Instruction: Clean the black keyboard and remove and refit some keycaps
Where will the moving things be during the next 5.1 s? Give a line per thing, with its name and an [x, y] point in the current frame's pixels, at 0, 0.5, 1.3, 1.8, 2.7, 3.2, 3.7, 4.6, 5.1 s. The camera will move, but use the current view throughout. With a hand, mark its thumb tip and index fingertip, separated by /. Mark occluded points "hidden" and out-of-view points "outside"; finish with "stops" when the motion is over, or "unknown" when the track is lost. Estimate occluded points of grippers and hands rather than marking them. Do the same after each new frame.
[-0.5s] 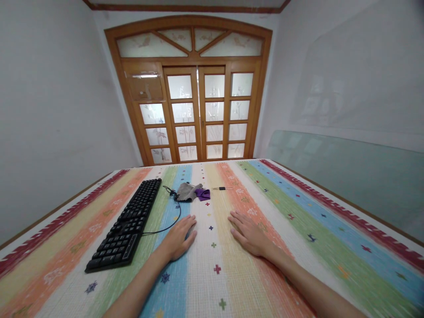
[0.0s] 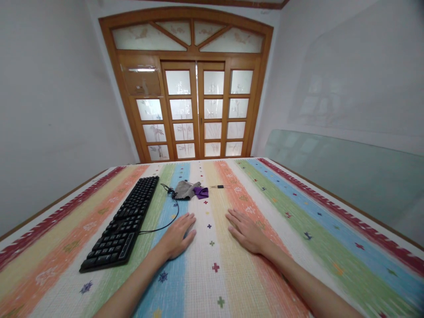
left hand: [195, 232]/[197, 221] [198, 238]/[199, 219] [197, 237]/[198, 220] [197, 237]/[198, 220] [197, 237]/[198, 221] [196, 237]/[198, 222] [143, 209]/[137, 201] [136, 211]/[120, 211] unknown

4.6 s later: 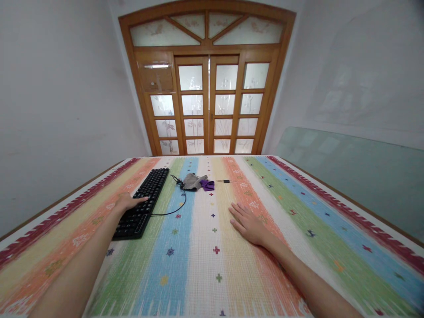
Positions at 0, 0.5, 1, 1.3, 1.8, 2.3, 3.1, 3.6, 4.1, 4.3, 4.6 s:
black wired keyboard: [144, 200] [144, 199] [145, 199] [149, 201] [156, 207] [177, 215] [202, 200] [211, 202] [209, 207] [209, 208] [211, 212]
right hand: [232, 221]/[228, 210] [231, 221]/[228, 210] [231, 221]/[228, 210] [231, 221]/[228, 210] [227, 225]/[224, 216] [221, 211]/[220, 213] [254, 190]/[249, 191] [262, 190]/[252, 194] [268, 189]/[255, 193] [272, 190]/[257, 195] [274, 190]/[258, 195]

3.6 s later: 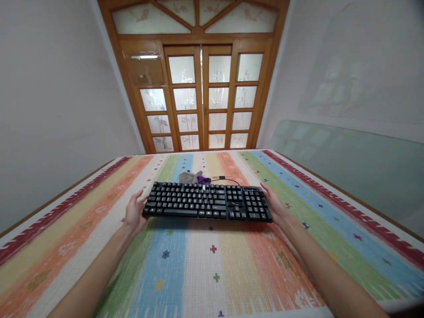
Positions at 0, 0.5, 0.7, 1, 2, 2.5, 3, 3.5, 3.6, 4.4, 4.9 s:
black wired keyboard: [207, 201] [205, 207] [205, 208] [207, 211] [212, 202] [215, 200] [205, 201] [217, 201] stops
left hand: [145, 190]/[156, 193] [149, 198]/[158, 198] [145, 196]/[156, 192] [148, 197]/[160, 194] [163, 226]/[153, 188] [165, 229]/[154, 187] [112, 200]/[139, 187] [111, 201]/[142, 186] [115, 205]/[144, 187] [176, 224]/[129, 191] [167, 212]/[149, 208]
right hand: [258, 186]/[248, 190] [264, 184]/[251, 189] [268, 185]/[253, 191] [270, 185]/[254, 190] [275, 184]/[265, 178] [288, 181]/[270, 176] [299, 220]/[278, 173] [290, 215]/[286, 182] [299, 205]/[287, 182] [296, 182]/[296, 192] [297, 189]/[298, 193]

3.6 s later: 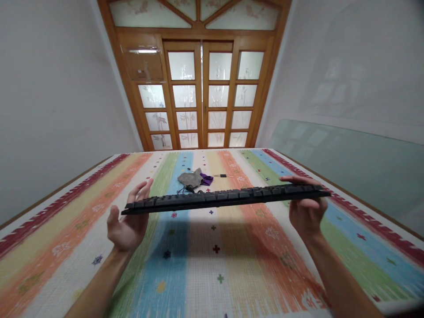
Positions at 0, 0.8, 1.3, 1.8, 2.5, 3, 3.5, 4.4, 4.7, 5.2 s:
black wired keyboard: [225, 198] [224, 200] [222, 200] [215, 199] [212, 205] [209, 207] [213, 201] [217, 200] [213, 202] [208, 204]
left hand: [113, 204]/[144, 185] [178, 224]/[129, 189] [168, 211]/[151, 207] [171, 216]/[167, 189] [166, 234]/[173, 194] [166, 233]/[173, 197] [166, 232]/[172, 195] [190, 237]/[182, 190] [194, 237]/[187, 190] [189, 233]/[186, 191]
right hand: [310, 204]/[294, 180] [304, 181]/[303, 191] [307, 187]/[305, 192] [271, 176]/[272, 182] [251, 177]/[255, 189] [232, 208]/[238, 176] [237, 211]/[223, 200] [247, 218]/[232, 216] [242, 221]/[227, 217] [232, 222]/[220, 207]

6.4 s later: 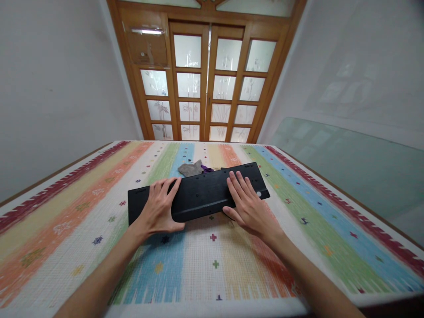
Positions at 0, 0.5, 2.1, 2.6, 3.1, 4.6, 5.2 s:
black wired keyboard: [200, 194] [198, 196] [184, 190] [193, 188] [192, 185] [212, 204] [210, 219]
left hand: [182, 219]/[183, 178] [180, 220]/[183, 179] [168, 207]/[178, 198] [164, 199]/[149, 174] [153, 184]/[91, 163] [170, 203]/[171, 195] [159, 239]/[166, 211]
right hand: [222, 209]/[227, 179] [223, 206]/[219, 185] [262, 177]/[238, 187] [262, 188]/[256, 183] [265, 188]/[253, 178] [258, 184]/[249, 194] [249, 193]/[256, 202]

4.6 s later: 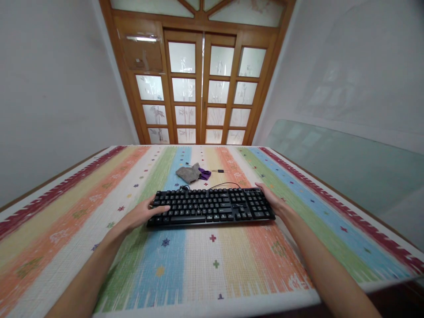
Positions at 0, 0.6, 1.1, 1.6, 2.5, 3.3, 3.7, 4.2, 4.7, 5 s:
black wired keyboard: [211, 206] [210, 220] [209, 224] [211, 222] [211, 210] stops
left hand: [169, 207]/[170, 199] [160, 243]/[166, 214] [157, 248]/[163, 216] [164, 248]/[155, 214] [167, 229]/[159, 200] [156, 191]/[157, 195] [159, 193]/[163, 199] stops
right hand: [254, 185]/[246, 195] [246, 194]/[253, 202] [252, 216]/[252, 201] [262, 236]/[260, 202] [255, 223]/[255, 197] [227, 186]/[224, 182] [206, 170]/[205, 172] [191, 170]/[190, 171] [199, 170]/[201, 170] [202, 172]/[204, 170]

